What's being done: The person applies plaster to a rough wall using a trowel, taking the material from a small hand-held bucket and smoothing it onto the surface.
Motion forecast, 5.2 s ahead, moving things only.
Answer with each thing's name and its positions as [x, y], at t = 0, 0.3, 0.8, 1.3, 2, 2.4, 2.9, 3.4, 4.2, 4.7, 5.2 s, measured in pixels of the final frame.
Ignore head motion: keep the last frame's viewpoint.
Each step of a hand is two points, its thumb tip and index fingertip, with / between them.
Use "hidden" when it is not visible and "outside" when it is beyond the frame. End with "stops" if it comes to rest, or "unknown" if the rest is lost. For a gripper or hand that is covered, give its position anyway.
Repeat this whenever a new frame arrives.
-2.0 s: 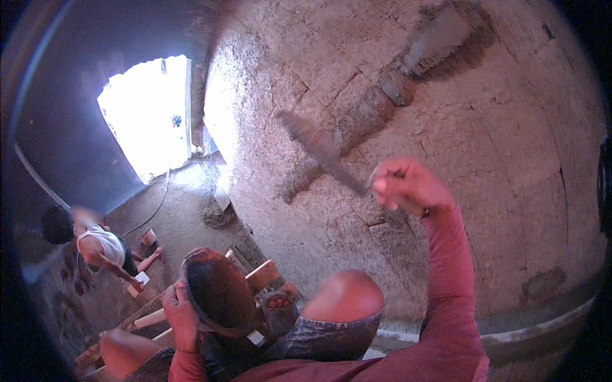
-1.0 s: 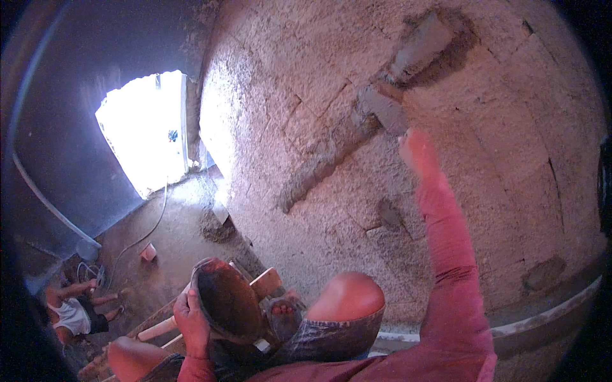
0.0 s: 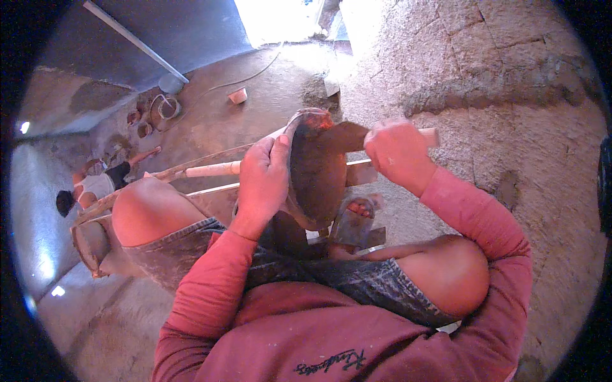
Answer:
pointed trowel with wooden handle: [351, 137] [336, 190] [361, 159] [503, 109] [395, 139] [346, 159] [349, 166] [454, 123] [549, 118] [341, 130] [348, 136]
left hand: [281, 139]/[281, 153] [275, 133]/[273, 151] [263, 134]/[266, 147] [265, 132]/[265, 151] [283, 125]/[279, 132] [285, 125]/[282, 147] [269, 127]/[269, 143] [266, 128]/[265, 149] [270, 132]/[265, 152] [288, 131]/[282, 142] [293, 131]/[289, 146]
right hand: [373, 149]/[381, 149] [372, 187]/[380, 183] [396, 171]/[403, 168] [521, 145]/[517, 147] [424, 163]/[431, 162] [370, 164]/[381, 163] [382, 180]/[392, 178] [482, 171]/[491, 172] [556, 179]/[556, 176] [374, 150]/[377, 149] [383, 152]/[386, 150]

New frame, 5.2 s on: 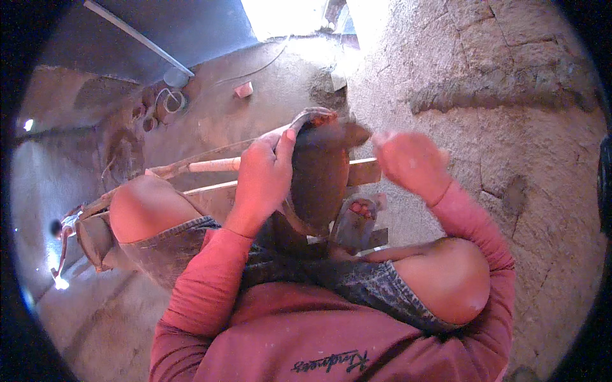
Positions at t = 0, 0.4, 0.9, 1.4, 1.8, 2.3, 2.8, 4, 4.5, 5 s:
small plaster bucket: [316, 172] [311, 172] [311, 174] [308, 165] [315, 173] [306, 166] stops
pointed trowel with wooden handle: [349, 135] [332, 186] [351, 146] [336, 189] [349, 168] [417, 124] [581, 129] [334, 184] [380, 135] [553, 114]
left hand: [289, 131]/[286, 146] [284, 133]/[283, 143] [287, 133]/[283, 146] [274, 129]/[273, 143] [276, 130]/[273, 137] [263, 128]/[261, 143] [268, 132]/[266, 141] [270, 130]/[270, 140] [256, 128]/[258, 142] [267, 131]/[268, 143]
right hand: [386, 152]/[390, 150] [365, 184]/[371, 181] [384, 156]/[387, 157] [370, 193]/[381, 193] [381, 182]/[388, 180] [445, 153]/[449, 154] [577, 168]/[575, 165] [367, 191]/[376, 190] [407, 161]/[412, 161] [545, 144]/[541, 144]

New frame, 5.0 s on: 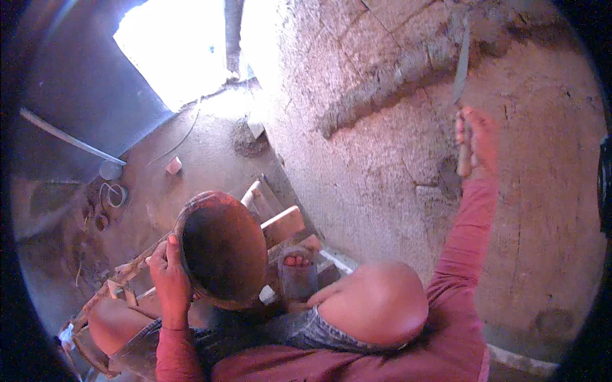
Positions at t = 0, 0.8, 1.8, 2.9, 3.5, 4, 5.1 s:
pointed trowel with wooden handle: [460, 78] [245, 245] [399, 90] [245, 259] [255, 263] [256, 242] [354, 129]
right hand: [461, 114]/[456, 116] [266, 238]/[274, 236] [406, 118]/[402, 121] [277, 247]/[280, 241] [282, 250]/[289, 244] [288, 245]/[301, 238] [391, 163]/[391, 166]

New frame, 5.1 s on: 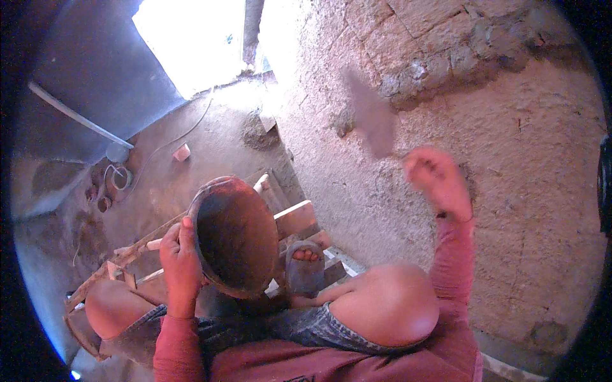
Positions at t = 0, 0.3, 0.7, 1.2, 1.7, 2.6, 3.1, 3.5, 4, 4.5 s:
pointed trowel with wooden handle: [377, 129] [270, 190] [262, 241] [267, 224] [268, 165] [271, 214] [256, 253] [257, 210] [260, 244] [286, 212]
left hand: [186, 220]/[195, 230] [192, 220]/[195, 221] [194, 222]/[200, 236] [186, 219]/[191, 225] [171, 222]/[179, 231] [180, 225]/[188, 233] [187, 227]/[193, 230] [203, 224]/[206, 222] [185, 220]/[188, 226] [176, 220]/[181, 226]
right hand: [409, 165]/[408, 168] [303, 202]/[307, 198] [287, 240]/[294, 237] [297, 232]/[307, 225] [301, 185]/[310, 180] [309, 223]/[309, 218] [286, 250]/[291, 246] [286, 216]/[290, 214] [294, 246]/[305, 240] [318, 221]/[327, 219]

